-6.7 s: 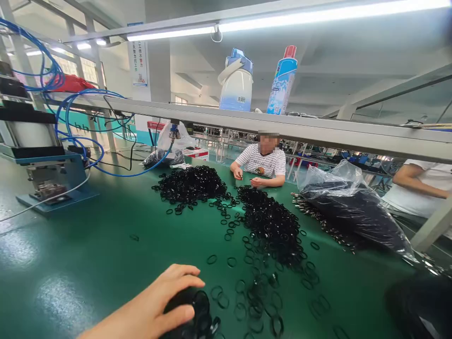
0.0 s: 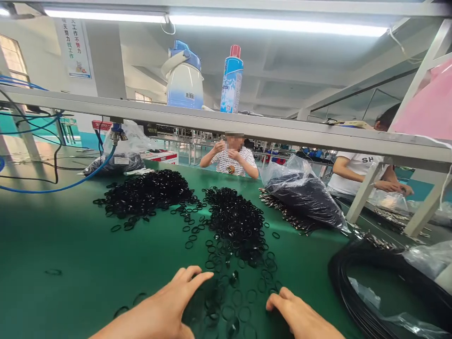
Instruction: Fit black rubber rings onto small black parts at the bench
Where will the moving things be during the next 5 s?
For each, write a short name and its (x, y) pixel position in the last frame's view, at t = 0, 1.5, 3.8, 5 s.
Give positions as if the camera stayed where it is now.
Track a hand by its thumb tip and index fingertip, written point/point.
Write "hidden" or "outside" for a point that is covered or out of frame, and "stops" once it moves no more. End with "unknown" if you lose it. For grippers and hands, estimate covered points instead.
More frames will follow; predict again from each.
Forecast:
left hand: outside/(209, 275) (196, 269)/(207, 265) outside (203, 293)/(213, 294)

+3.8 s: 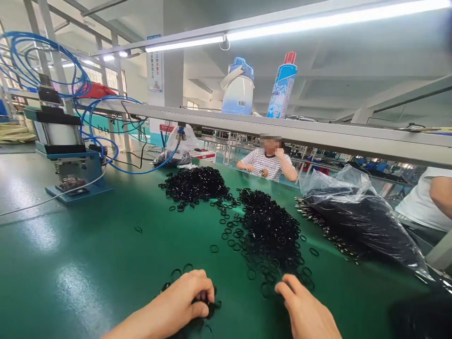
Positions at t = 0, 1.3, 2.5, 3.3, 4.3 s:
black rubber ring: hidden hidden (254, 294) (256, 302) (267, 302)
left hand: (201, 314)/(212, 308) (241, 276)/(249, 281) (251, 292)/(251, 292) (256, 297)/(256, 292) (256, 292)/(252, 300)
right hand: (299, 311)/(277, 300) (252, 314)/(244, 312) (269, 292)/(263, 294) (265, 300)/(257, 302) (261, 296)/(261, 290)

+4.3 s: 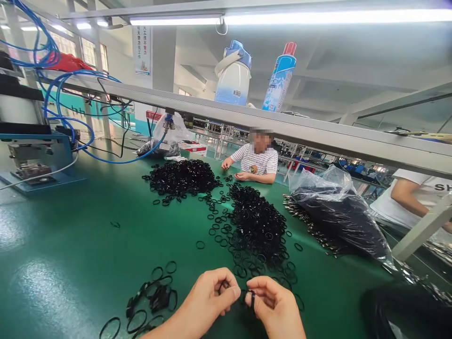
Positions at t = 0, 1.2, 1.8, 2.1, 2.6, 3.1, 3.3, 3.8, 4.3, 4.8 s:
black rubber ring: (251, 299) (244, 305) hidden hidden hidden hidden hidden hidden hidden hidden
black rubber ring: hidden hidden hidden (247, 309) (246, 311) (250, 307) (247, 309) (261, 295) hidden hidden
black rubber ring: hidden hidden hidden hidden (231, 295) (231, 283) (236, 287) (228, 278) hidden hidden
left hand: (242, 291)/(237, 298) (241, 305)/(246, 277) (204, 276)/(210, 274) (211, 308)/(214, 311) (231, 290)/(231, 294) (229, 288)/(231, 290) (231, 291)/(234, 286) (224, 277)/(231, 276) (190, 260)/(193, 256) (203, 257)/(213, 252)
right hand: (246, 294)/(247, 288) (248, 299)/(240, 301) (283, 302)/(259, 286) (255, 308)/(242, 308) (237, 300)/(236, 305) (249, 300)/(246, 307) (248, 300)/(246, 307) (261, 292)/(258, 297) (272, 290)/(267, 302) (269, 298)/(255, 302)

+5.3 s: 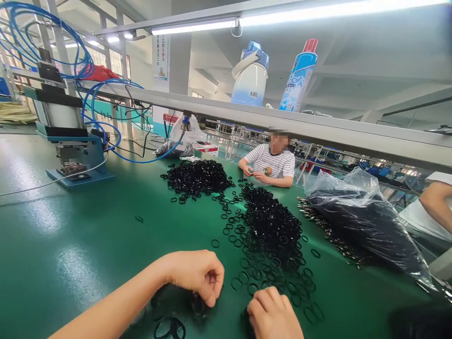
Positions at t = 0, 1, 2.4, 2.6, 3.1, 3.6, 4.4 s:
small bunch of black rubber rings: hidden (246, 298) (242, 275) (248, 284) (251, 300) (251, 299) (244, 280)
left hand: (214, 307)/(216, 300) (249, 288)/(247, 281) (247, 263)/(245, 264) (253, 278)/(256, 281) (257, 289)/(257, 293) (260, 287)/(260, 292) (252, 264)/(248, 272)
right hand: (258, 305)/(250, 310) (248, 305)/(250, 296) (265, 289)/(264, 285) (264, 289)/(264, 283) (262, 294)/(263, 290) (263, 290)/(262, 288) (272, 289)/(266, 294)

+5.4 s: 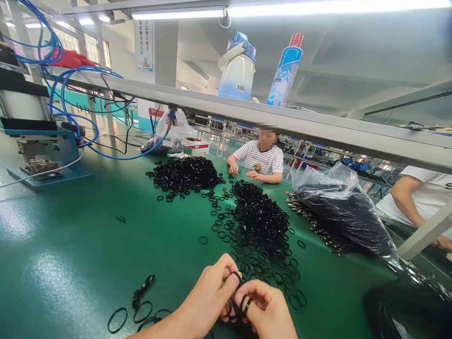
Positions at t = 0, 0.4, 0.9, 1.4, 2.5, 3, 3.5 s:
black rubber ring: hidden hidden hidden hidden (250, 299) (250, 289) hidden
left hand: (241, 268)/(237, 279) (218, 282)/(241, 270) (230, 273)/(240, 290) (226, 273)/(238, 282) (237, 288)/(245, 294) (242, 287)/(248, 278) (235, 283)/(235, 290)
right hand: (236, 293)/(238, 299) (270, 311)/(247, 291) (268, 311)/(248, 314) (234, 316)/(227, 319) (249, 295)/(248, 295) (248, 285)/(254, 282) (269, 278)/(267, 279)

